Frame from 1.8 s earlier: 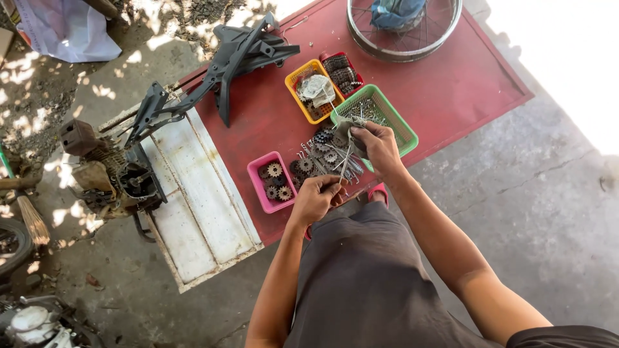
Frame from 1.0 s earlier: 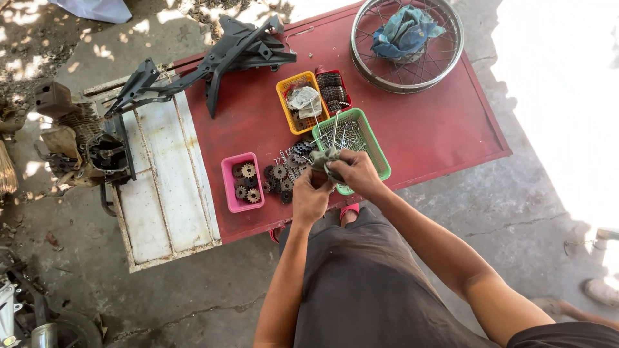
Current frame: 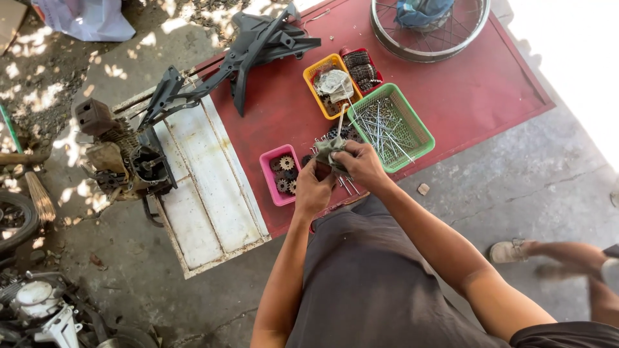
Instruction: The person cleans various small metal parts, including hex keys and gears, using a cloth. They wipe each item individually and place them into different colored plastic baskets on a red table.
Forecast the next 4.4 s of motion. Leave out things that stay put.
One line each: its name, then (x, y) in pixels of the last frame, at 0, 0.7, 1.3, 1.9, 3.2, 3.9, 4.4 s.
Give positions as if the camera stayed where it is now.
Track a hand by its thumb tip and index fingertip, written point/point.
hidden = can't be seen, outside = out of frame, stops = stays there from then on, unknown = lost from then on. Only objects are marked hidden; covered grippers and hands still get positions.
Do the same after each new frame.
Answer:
grey-green cloth: (331, 153) (353, 165) (328, 145) (318, 175) (368, 148) (352, 156) (398, 172)
thin metal spokes: (339, 128) (352, 137) (341, 177) (324, 146) (374, 179) (353, 179) (401, 145)
left hand: (338, 174)/(337, 172) (367, 176)/(366, 180) (344, 199)/(348, 196) (327, 188)/(327, 184) (379, 204)/(380, 202) (352, 201)/(352, 199) (407, 183)/(405, 183)
right hand: (331, 157)/(333, 164) (359, 172)/(367, 176) (333, 144)/(329, 146) (316, 181)/(320, 187) (372, 145)/(379, 151) (349, 164)/(351, 172) (403, 179)/(412, 187)

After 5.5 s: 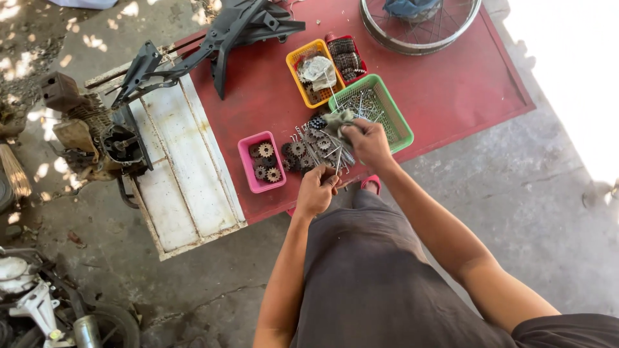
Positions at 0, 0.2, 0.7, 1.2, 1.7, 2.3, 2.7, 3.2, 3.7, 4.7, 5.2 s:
grey-green cloth: (339, 122) (335, 144) (360, 160) (368, 155) (354, 144) (336, 173) (323, 181) (327, 184) (330, 186) (319, 152) (317, 133)
thin metal spokes: (338, 155) (339, 139) (361, 135) (329, 117) (341, 133) hidden hidden hidden hidden hidden hidden
dark metal sprocket: (307, 181) (307, 181) (307, 181) (307, 181) (307, 181) (307, 181) (301, 186) (301, 180) (300, 184) (322, 157) (316, 143)
left hand: (338, 177)/(343, 178) (333, 177)/(335, 177) (362, 175)/(359, 178) (338, 136)/(333, 136) (339, 154)/(340, 156) (316, 195)/(313, 195) (313, 205)/(297, 202) (306, 192)/(297, 198) (305, 192)/(298, 204) (306, 161)/(316, 156) (302, 135)/(317, 131)
right hand: (342, 131)/(344, 140) (338, 151)/(340, 159) (360, 164)/(366, 170) (368, 158)/(373, 162) (354, 145)/(355, 153) (334, 176)/(337, 173) (322, 185)/(325, 180) (326, 187)/(330, 183) (330, 190)/(333, 186) (320, 163)/(319, 152) (317, 144)/(316, 139)

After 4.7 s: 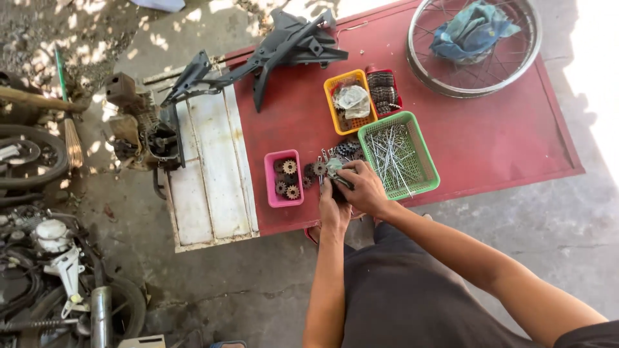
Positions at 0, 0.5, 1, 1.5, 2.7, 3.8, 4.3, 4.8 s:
grey-green cloth: (337, 171) (335, 153) (347, 141) (400, 150) (387, 154) (421, 143) (388, 145) (375, 150)
dark metal sprocket: (337, 190) (332, 175) (338, 167) (397, 173) (374, 182) (416, 182) (380, 176) (357, 169)
left hand: (323, 179)/(333, 173) (319, 154)/(335, 150) (330, 145)/(345, 147) (376, 146)/(394, 142) (363, 146)/(392, 141) (384, 150)/(411, 137) (360, 149)/(378, 134) (346, 144)/(365, 128)
right hand: (337, 184)/(336, 172) (335, 166)/(334, 159) (347, 149)/(347, 139) (398, 157)/(400, 145) (389, 166)/(387, 158) (417, 159)/(416, 148) (390, 160)/(385, 150) (366, 166)/(371, 156)

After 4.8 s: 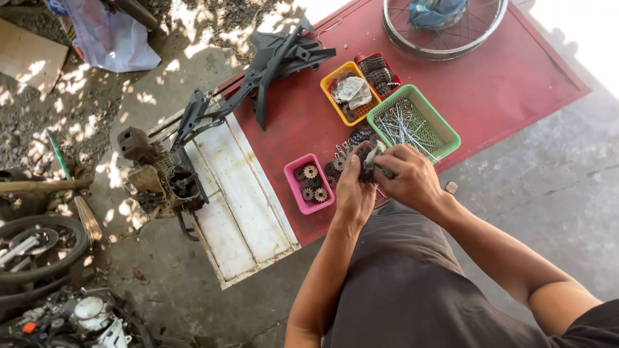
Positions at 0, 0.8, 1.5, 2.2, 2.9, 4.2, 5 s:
grey-green cloth: (375, 157) (400, 143) (380, 144) (384, 152) (390, 152) (362, 159) (394, 156)
dark metal sprocket: (366, 166) (387, 156) (369, 159) (374, 163) (386, 170) (351, 169) (389, 173)
left hand: (352, 156)/(364, 142) (369, 150)/(378, 135) (349, 155)/(363, 139) (359, 152)/(374, 140) (364, 166)/(374, 149) (332, 158)/(349, 145) (370, 164)/(379, 147)
right hand: (371, 170)/(374, 161) (399, 142)/(391, 132) (383, 161)/(380, 154) (382, 152)/(381, 142) (389, 153)/(385, 144) (351, 165)/(358, 147) (388, 160)/(387, 150)

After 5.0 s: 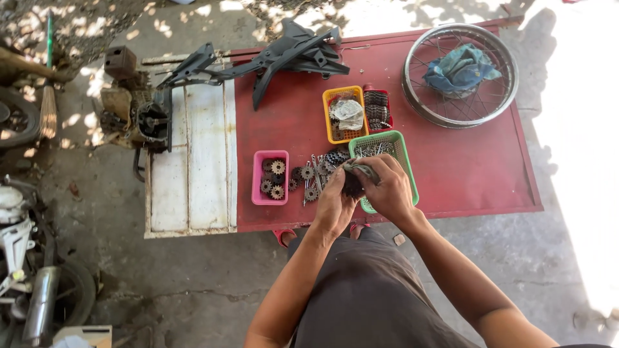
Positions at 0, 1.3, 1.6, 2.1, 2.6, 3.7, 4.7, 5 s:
grey-green cloth: (361, 170) (330, 162) (339, 160) (336, 163) (319, 163) (332, 165) (323, 149) (324, 154)
dark metal sprocket: (352, 184) (321, 173) (327, 170) (323, 172) (308, 166) (319, 152) (310, 153) (316, 149)
left hand: (339, 168)/(354, 159) (311, 159)/(326, 152) (313, 154)/(329, 144) (313, 156)/(328, 149) (300, 149)/(315, 144) (302, 143)/(319, 135) (294, 139)/(311, 132) (302, 143)/(320, 134)
right hand: (354, 171)/(357, 162) (325, 164)/(327, 157) (331, 162)/(337, 156) (329, 167)/(336, 159) (310, 167)/(318, 162) (328, 165)/(327, 159) (321, 152)/(319, 143) (322, 151)/(321, 145)

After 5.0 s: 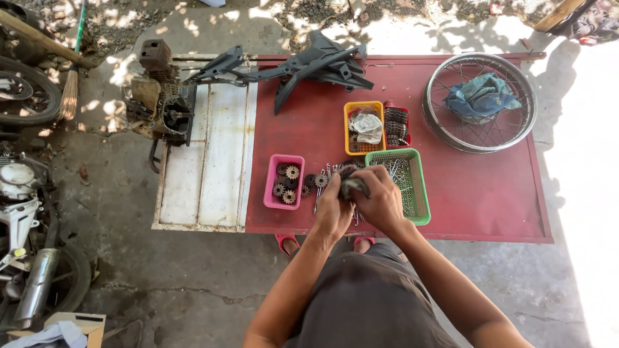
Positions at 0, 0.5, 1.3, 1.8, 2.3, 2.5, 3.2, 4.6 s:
grey-green cloth: (354, 187) (361, 185) (367, 175) (359, 189) (346, 193) (349, 188) (354, 179) (337, 162)
dark metal sprocket: (347, 181) (346, 188) (352, 186) (351, 179) (339, 181) (337, 188) (340, 184) (325, 164)
left hand: (334, 174)/(352, 167) (335, 175)/(353, 167) (343, 171)/(361, 165) (338, 170)/(355, 162) (325, 169)/(342, 164) (326, 172)/(344, 170) (329, 169)/(345, 164) (315, 151)/(329, 146)
right hand: (353, 184)/(352, 178) (351, 184)/(357, 170) (352, 176)/(366, 161) (354, 186)/(351, 177) (339, 193)/(338, 181) (344, 187)/(343, 177) (348, 179)/(347, 168) (332, 165)/(329, 152)

